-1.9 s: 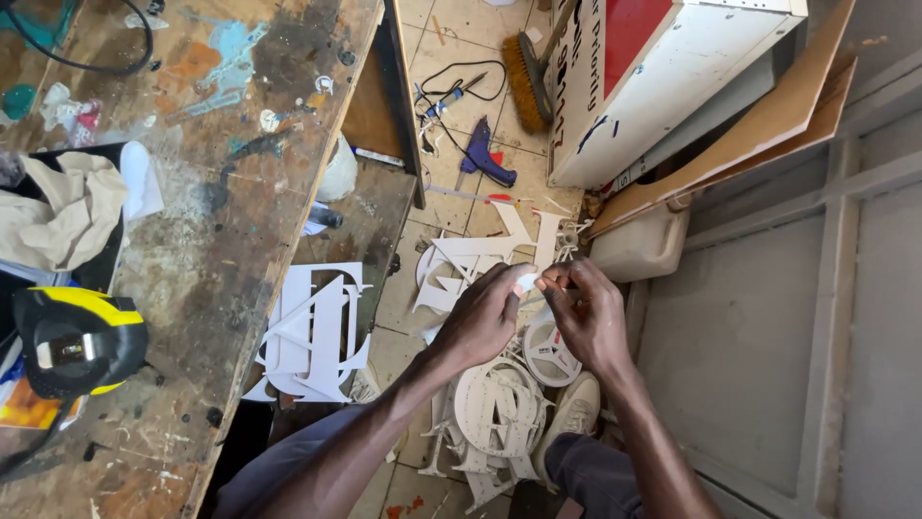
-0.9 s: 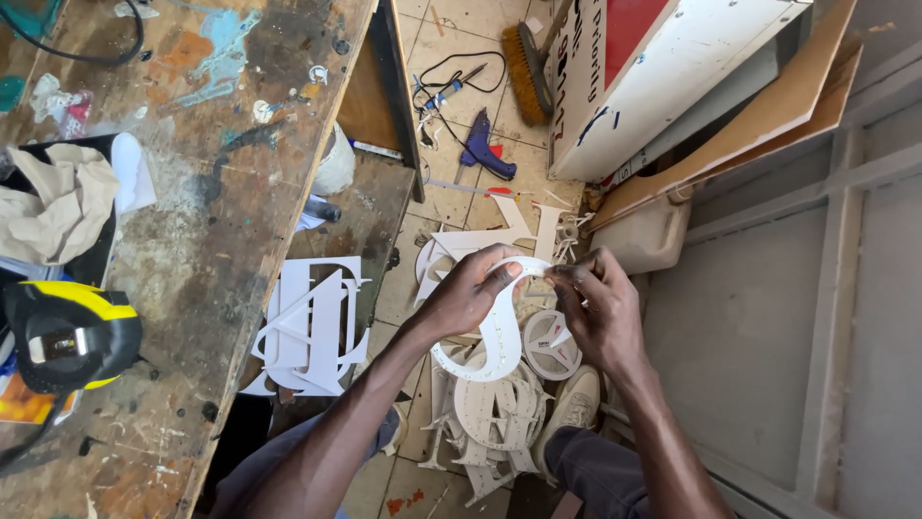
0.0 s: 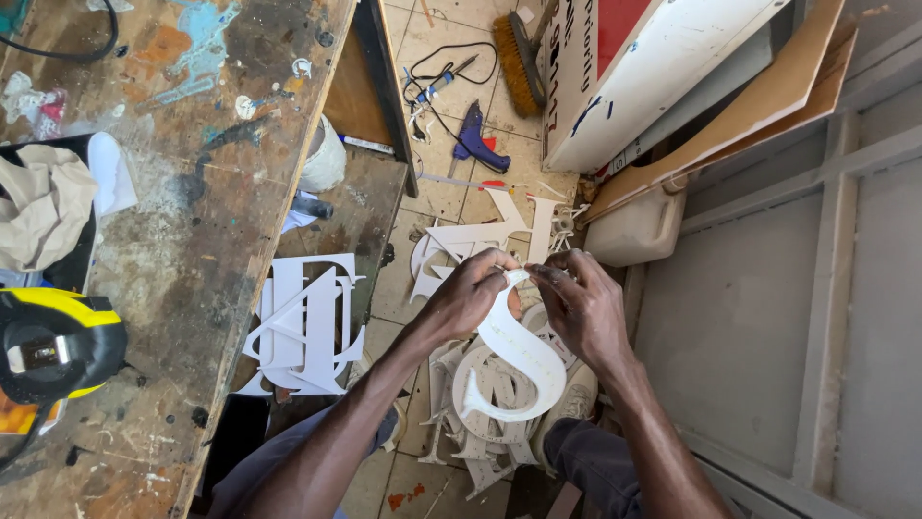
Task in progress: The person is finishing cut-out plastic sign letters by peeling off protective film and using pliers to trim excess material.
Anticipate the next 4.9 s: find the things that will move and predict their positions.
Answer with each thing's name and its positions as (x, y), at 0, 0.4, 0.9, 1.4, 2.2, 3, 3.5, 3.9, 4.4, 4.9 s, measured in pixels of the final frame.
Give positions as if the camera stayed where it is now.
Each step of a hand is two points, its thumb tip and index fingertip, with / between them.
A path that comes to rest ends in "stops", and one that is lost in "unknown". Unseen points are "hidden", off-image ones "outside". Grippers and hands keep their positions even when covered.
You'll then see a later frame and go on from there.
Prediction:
white plastic letter S: (513, 343) (505, 341) (509, 341) (511, 284) (469, 289) (517, 313) (519, 315) (522, 315) (526, 304) (525, 293)
left hand: (505, 280)/(520, 282) (504, 273)/(515, 284) (521, 272)/(520, 282) (511, 278)/(499, 286) (477, 246)/(479, 249) (506, 272)/(514, 261) (510, 266)/(517, 271) (522, 271)/(517, 281) (517, 267)/(513, 274) (507, 274)/(525, 265)
right hand: (538, 276)/(532, 276) (544, 277)/(530, 279) (538, 277)/(529, 281) (540, 279)/(540, 277) (603, 258)/(611, 225) (535, 263)/(536, 253) (535, 263)/(535, 259) (531, 265)/(532, 263) (536, 263)/(575, 226) (535, 276)/(539, 252)

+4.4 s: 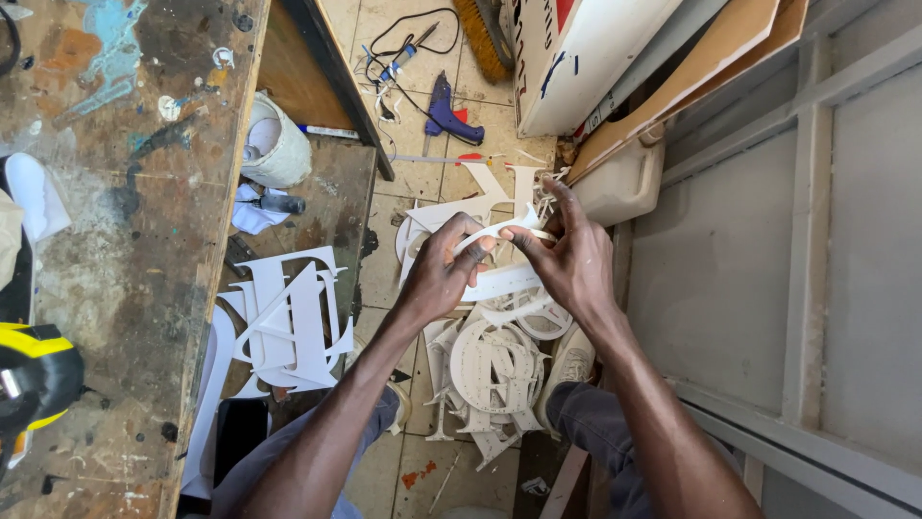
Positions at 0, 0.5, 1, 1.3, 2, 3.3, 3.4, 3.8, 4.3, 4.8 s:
white plastic letter S: (501, 278) (500, 266) (498, 258) (507, 282) (502, 295) (504, 311) (503, 311) (500, 313) (506, 286) (507, 292)
left hand: (488, 241)/(487, 249) (479, 250)/(498, 238) (485, 244)/(498, 241) (494, 243)/(512, 240) (475, 242)/(486, 258) (486, 241)/(498, 267) (485, 242)/(495, 271) (480, 240)/(486, 269) (490, 243)/(487, 265) (491, 240)/(494, 264)
right hand: (506, 236)/(543, 193) (507, 249)/(510, 223) (510, 242)/(501, 212) (513, 238)/(507, 213) (512, 240)/(504, 237) (514, 244)/(497, 244) (516, 243)/(497, 243) (507, 246)/(487, 236) (505, 242)/(502, 234) (510, 240)/(513, 230)

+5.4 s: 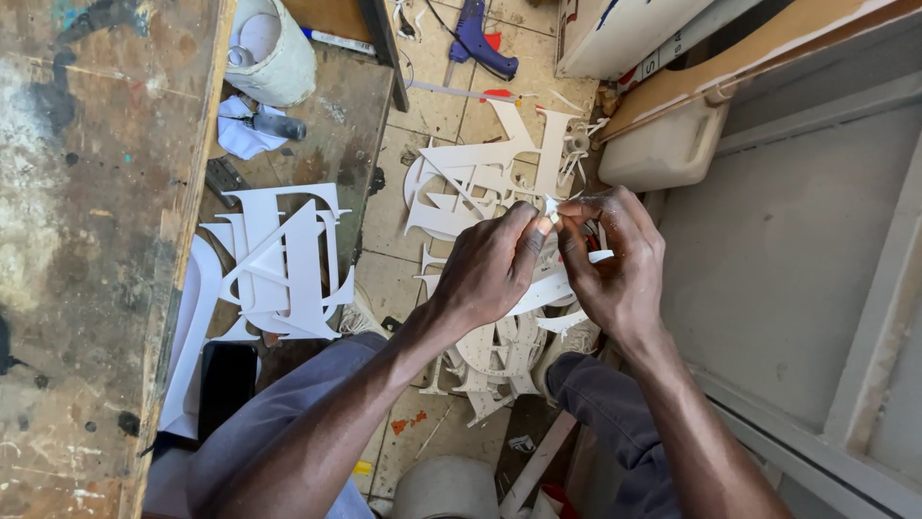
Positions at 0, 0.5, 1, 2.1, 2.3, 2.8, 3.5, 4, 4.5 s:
white plastic letter S: (547, 284) (552, 295) (544, 279) (543, 257) (544, 255) (552, 265) (553, 273) stops
left hand: (547, 219)/(540, 242) (541, 221)/(532, 248) (554, 227)/(546, 209) (520, 222)/(532, 203) (520, 221)/(532, 199) (534, 231)/(550, 196) (536, 225)/(558, 200) (532, 226)/(554, 214) (526, 232)/(554, 216)
right hand: (563, 217)/(564, 213) (555, 222)/(541, 201) (552, 228)/(540, 194) (552, 224)/(545, 212) (555, 226)/(546, 222) (549, 226)/(558, 225) (550, 225)/(555, 221) (548, 227)/(543, 217) (557, 237)/(554, 222)

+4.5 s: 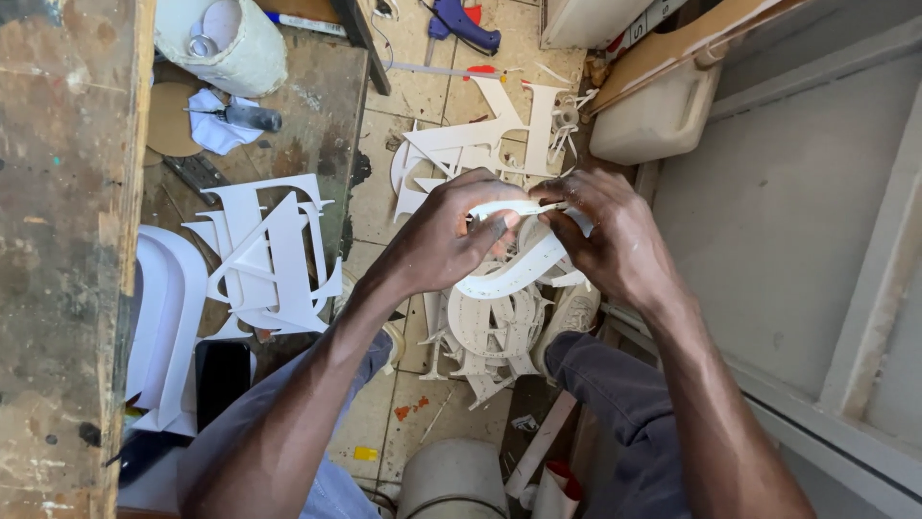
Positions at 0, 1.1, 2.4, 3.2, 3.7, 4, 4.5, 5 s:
white plastic letter S: (533, 259) (522, 239) (518, 260) (526, 244) (524, 267) (526, 268) (445, 245) (439, 242)
left hand: (505, 212)/(533, 195) (498, 229)/(526, 182) (469, 197)/(497, 162) (481, 212)/(532, 184) (492, 210)/(519, 196) (491, 200)/(510, 190) (441, 205)/(451, 198) (428, 199)/(440, 199)
right hand: (536, 216)/(532, 201) (537, 205)/(536, 197) (543, 198)/(536, 179) (563, 194)/(551, 197) (544, 196)/(533, 190) (538, 195)/(533, 185) (545, 226)/(540, 208) (550, 180)/(539, 167)

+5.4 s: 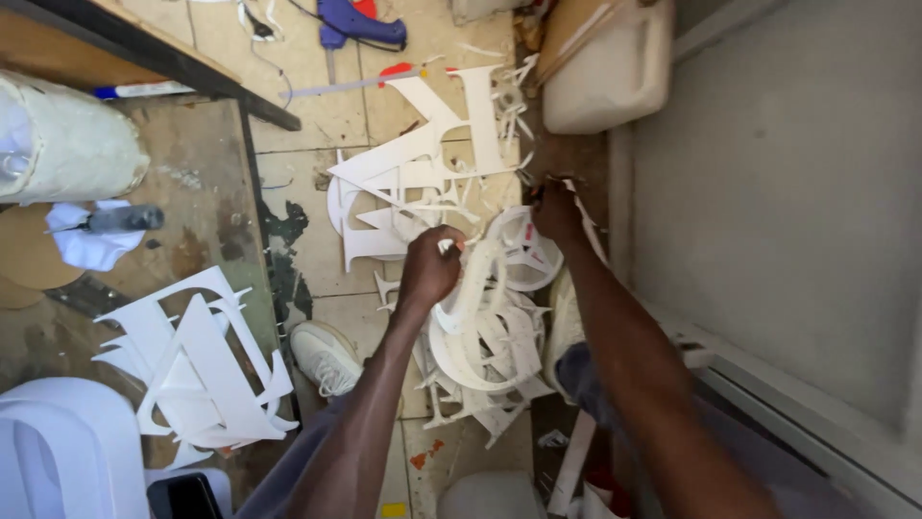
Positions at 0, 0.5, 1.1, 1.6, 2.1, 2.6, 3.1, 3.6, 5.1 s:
white plastic letter S: (468, 306) (455, 285) (453, 288) (460, 298) (465, 295) (465, 285) (478, 252) (489, 302) (494, 286)
pliers with orange and black handles: (534, 195) (541, 204) (504, 300) (499, 289) (501, 284) (503, 282) (489, 296) (552, 246) (560, 240)
left hand: (455, 246)/(466, 243) (444, 244)/(457, 240) (437, 251)/(463, 240) (455, 257)/(475, 246) (454, 267)/(485, 234) (454, 243)/(470, 213) (439, 214)/(444, 180) (474, 257)/(492, 209) (475, 271)/(509, 239)
right hand: (534, 199)/(542, 184) (548, 178)/(547, 176) (509, 351)/(489, 297) (493, 332)/(477, 280) (498, 325)/(481, 281) (493, 321)/(479, 275) (488, 326)/(481, 300) (526, 269)/(528, 235) (526, 259)/(538, 226)

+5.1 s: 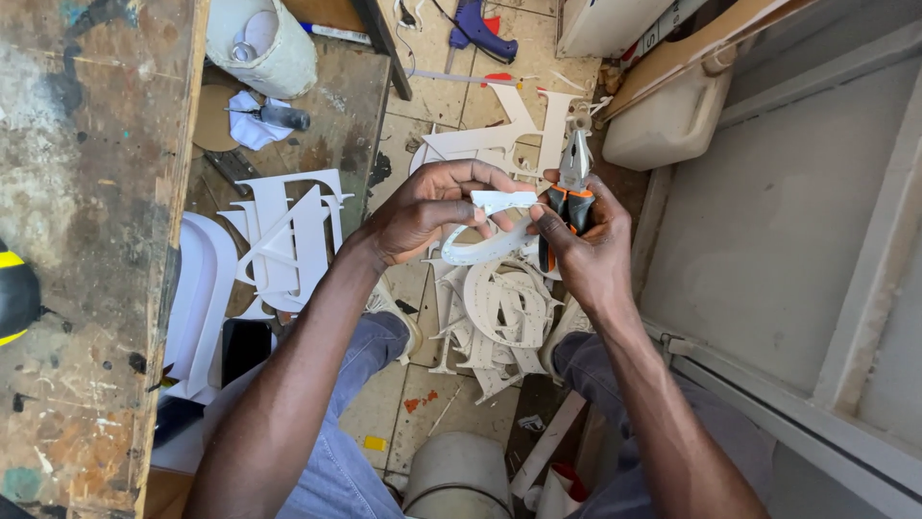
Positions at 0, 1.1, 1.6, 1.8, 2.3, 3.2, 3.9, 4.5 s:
white plastic letter S: (501, 235) (513, 266) (493, 246) (497, 244) (487, 200) (523, 174) (515, 179) (535, 169)
pliers with orange and black handles: (569, 190) (573, 194) (572, 198) (575, 190) (508, 224) (521, 210) (524, 213) (531, 209)
left hand: (482, 217)/(518, 187) (502, 203)/(523, 189) (496, 198)/(518, 189) (485, 189)/(504, 177) (470, 168)/(483, 156) (493, 192)/(519, 168) (495, 193)/(514, 171) (505, 198)/(514, 174)
right hand: (534, 209)/(547, 176) (542, 211)/(549, 182) (537, 208)/(548, 185) (539, 198)/(548, 174) (499, 265)/(491, 203) (513, 243)/(504, 194) (517, 231)/(508, 199) (511, 234)/(511, 207)

